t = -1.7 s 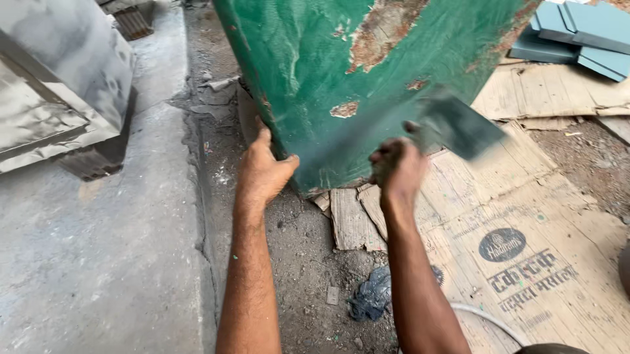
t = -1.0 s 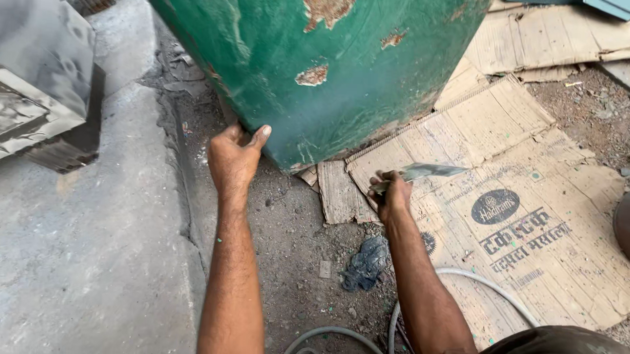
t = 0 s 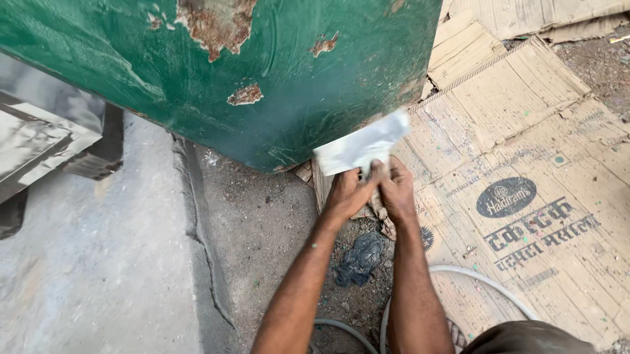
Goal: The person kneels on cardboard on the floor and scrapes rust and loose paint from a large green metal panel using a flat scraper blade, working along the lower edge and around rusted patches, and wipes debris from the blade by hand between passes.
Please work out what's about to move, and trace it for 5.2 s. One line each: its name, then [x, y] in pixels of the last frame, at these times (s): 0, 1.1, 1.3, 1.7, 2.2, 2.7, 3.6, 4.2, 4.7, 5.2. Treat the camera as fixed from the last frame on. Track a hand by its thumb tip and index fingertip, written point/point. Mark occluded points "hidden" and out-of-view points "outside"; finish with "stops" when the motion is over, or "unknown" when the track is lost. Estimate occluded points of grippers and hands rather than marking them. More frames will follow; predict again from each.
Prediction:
wide metal scraper: [364, 148] [373, 134] [380, 117] [382, 98] [379, 114] [376, 115] [372, 54] [369, 14] [371, 22] [371, 35]
left hand: [379, 167]/[369, 169] [375, 147]/[375, 148] [380, 138]/[379, 140] [380, 129]/[378, 131] [377, 130]/[373, 130] [375, 127]/[371, 133] [382, 92]/[379, 114] [382, 63]/[375, 89] [385, 61]/[379, 80] [388, 48]/[386, 63]
right hand: [381, 162]/[376, 161] [396, 126]/[383, 132] [401, 119]/[389, 128] [399, 110]/[389, 120] [388, 116]/[378, 131] [395, 108]/[383, 123] [399, 62]/[391, 95] [409, 36]/[399, 69] [408, 33]/[391, 73] [415, 16]/[405, 48]

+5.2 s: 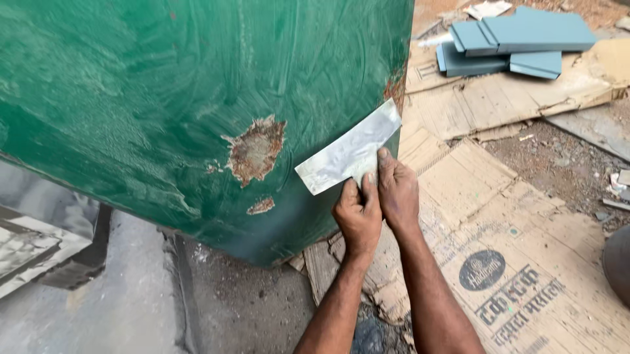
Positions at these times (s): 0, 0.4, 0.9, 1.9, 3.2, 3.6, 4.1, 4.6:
wide metal scraper: [352, 152] [350, 128] [353, 153] [340, 180] [363, 227] [356, 215] [361, 205] [371, 200]
left hand: [368, 163]/[367, 172] [372, 158]/[367, 176] [371, 168]/[371, 181] [350, 207]/[351, 210] [366, 242]/[356, 247] [367, 245]/[346, 234] [344, 217]/[330, 207] [320, 219]/[311, 209]
right hand: [384, 140]/[378, 158] [385, 133]/[379, 156] [387, 141]/[375, 161] [365, 186]/[360, 206] [356, 264]/[375, 244] [355, 236]/[355, 225] [349, 217]/[361, 205] [363, 212]/[367, 200]

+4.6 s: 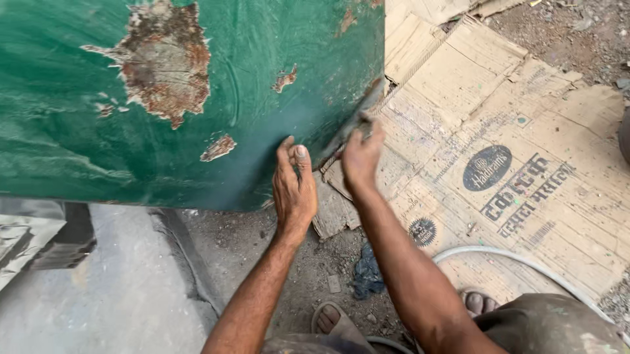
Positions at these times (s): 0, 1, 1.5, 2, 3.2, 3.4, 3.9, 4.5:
wide metal scraper: [358, 116] [342, 141] [335, 142] [339, 127] [358, 124] [371, 101] [369, 100] [347, 190]
left hand: [302, 149]/[292, 139] [287, 148]/[285, 140] [261, 164]/[258, 163] [253, 158]/[228, 160] [293, 182]/[272, 171] [314, 192]/[292, 172] [319, 167]/[302, 157] [335, 198]/[338, 202]
right hand: [351, 131]/[354, 117] [351, 138]/[355, 128] [342, 152]/[348, 136] [339, 136]/[343, 117] [349, 151]/[357, 132] [354, 141]/[360, 121] [359, 142]/[360, 124] [355, 227]/[349, 207]

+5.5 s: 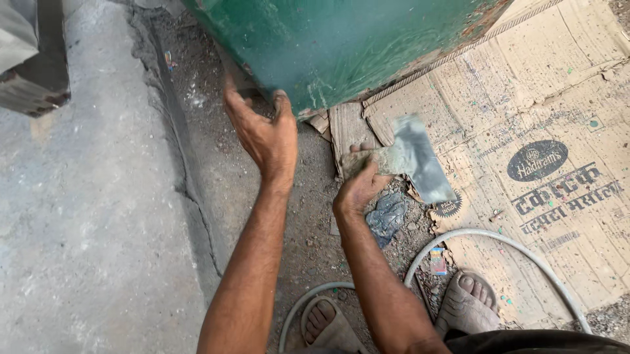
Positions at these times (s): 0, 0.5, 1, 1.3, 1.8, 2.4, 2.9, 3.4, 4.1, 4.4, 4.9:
wide metal scraper: [409, 159] [387, 124] [398, 126] [416, 162] [379, 141] [331, 131] [338, 139] [328, 130] [360, 143] [406, 106] [415, 97]
left hand: [284, 99]/[250, 83] [286, 105]/[253, 72] [288, 105]/[251, 66] [284, 102]/[249, 65] [283, 109]/[256, 66] [276, 111]/[271, 74] [274, 106]/[265, 62] [275, 108]/[264, 63] [266, 60]/[252, 43] [269, 52]/[263, 43] [259, 51]/[257, 36]
right hand: [377, 155]/[382, 148] [366, 125]/[351, 119] [367, 121]/[347, 119] [362, 121]/[339, 126] [337, 129]/[317, 133] [318, 134]/[309, 135] [319, 138]/[304, 133] [312, 132]/[304, 131] [353, 185]/[352, 183] [437, 99]/[462, 100] [428, 94]/[424, 83]

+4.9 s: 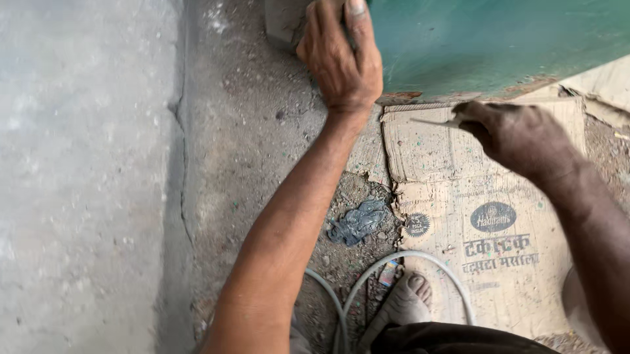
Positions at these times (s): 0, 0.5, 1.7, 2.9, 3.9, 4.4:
wide metal scraper: [445, 123] [396, 97] [386, 102] [408, 149] [397, 120] [394, 125]
left hand: [355, 5]/outside [364, 137]/[374, 139] [355, 159]/[378, 154] [392, 148]/[371, 137] [373, 120]/[375, 136] [366, 120]/[370, 133]
right hand: [459, 125]/[458, 114] [427, 104]/[421, 98] [407, 112]/[409, 110] [388, 180]/[399, 167] [384, 134]/[385, 137] [380, 137]/[381, 150]

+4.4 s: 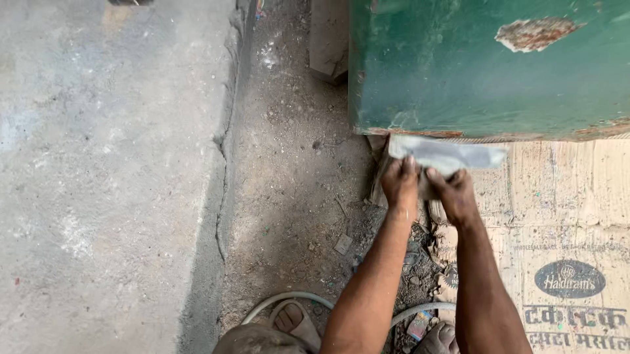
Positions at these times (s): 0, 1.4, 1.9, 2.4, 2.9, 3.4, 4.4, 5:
wide metal scraper: [443, 157] [433, 151] [420, 163] [418, 146] [437, 137] [445, 147] [453, 156] [449, 147]
left hand: [410, 152]/[413, 165] [401, 152]/[407, 159] [380, 151]/[386, 157] [383, 140]/[384, 157] [402, 147]/[409, 153] [411, 147]/[417, 154] [418, 160]/[420, 164] [414, 150]/[416, 155]
right hand: [427, 169]/[428, 182] [420, 172]/[433, 178] [400, 160]/[412, 170] [402, 154]/[415, 143] [423, 164]/[432, 160] [427, 162]/[434, 159] [433, 166]/[435, 167] [427, 176]/[429, 183]

